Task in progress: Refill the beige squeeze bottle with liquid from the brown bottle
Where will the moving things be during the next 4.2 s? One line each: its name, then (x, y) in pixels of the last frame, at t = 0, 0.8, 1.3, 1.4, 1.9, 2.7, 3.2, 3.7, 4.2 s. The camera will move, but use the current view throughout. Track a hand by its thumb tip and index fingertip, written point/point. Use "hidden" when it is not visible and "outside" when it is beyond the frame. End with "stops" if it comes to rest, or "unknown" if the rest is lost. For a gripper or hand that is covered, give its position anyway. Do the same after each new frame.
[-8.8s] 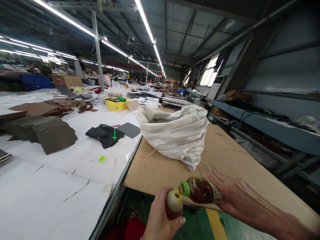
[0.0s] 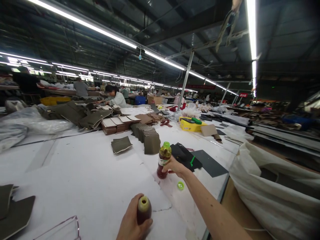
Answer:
lime green bottle cap: (181, 186) (181, 186) (184, 178) (185, 163) (171, 141) (167, 145) (166, 144) (168, 145) (169, 146)
left hand: (146, 221)/(142, 196) (145, 224)/(141, 195) (153, 178)/(147, 158) (160, 166)/(153, 149) (173, 160)/(166, 147) (169, 160)/(165, 150) (167, 159)/(165, 150) (168, 161)/(166, 153) (168, 162)/(166, 153)
right hand: (162, 163)/(162, 160) (180, 174)/(181, 172) (184, 177)/(185, 177) (185, 166)/(185, 164) (172, 144)/(167, 140) (163, 146)/(160, 144) (158, 143)/(164, 143) (162, 145)/(165, 147) (162, 147)/(164, 147)

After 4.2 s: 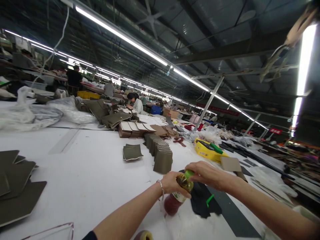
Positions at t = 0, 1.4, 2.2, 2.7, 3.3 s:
brown bottle with label: (178, 193) (178, 196) (178, 195) (180, 199) (191, 180)
lime green bottle cap: (189, 174) hidden (186, 173) (194, 166) (203, 158)
left hand: (191, 199)/(187, 184) (193, 198)/(187, 186) (193, 196)/(188, 187) (204, 198)/(198, 190) (176, 173)/(172, 179)

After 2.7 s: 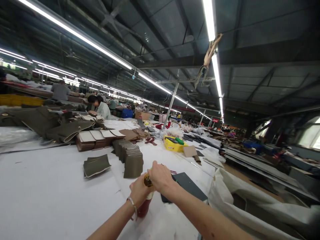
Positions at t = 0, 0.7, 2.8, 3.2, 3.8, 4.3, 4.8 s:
brown bottle with label: (146, 195) (156, 175) (173, 159) stops
lime green bottle cap: (157, 162) (164, 153) (176, 148) stops
green pointed nozzle cap: (174, 187) (174, 187) (174, 187) (173, 185) (171, 185) (183, 159) (147, 211)
left hand: (158, 187)/(155, 182) (137, 173)/(134, 180) unknown
right hand: (149, 171)/(154, 169) (161, 154)/(165, 154) (177, 186)/(177, 184) (172, 187)/(174, 186) (171, 187)/(173, 186) (185, 158)/(183, 161) (145, 220)/(142, 212)

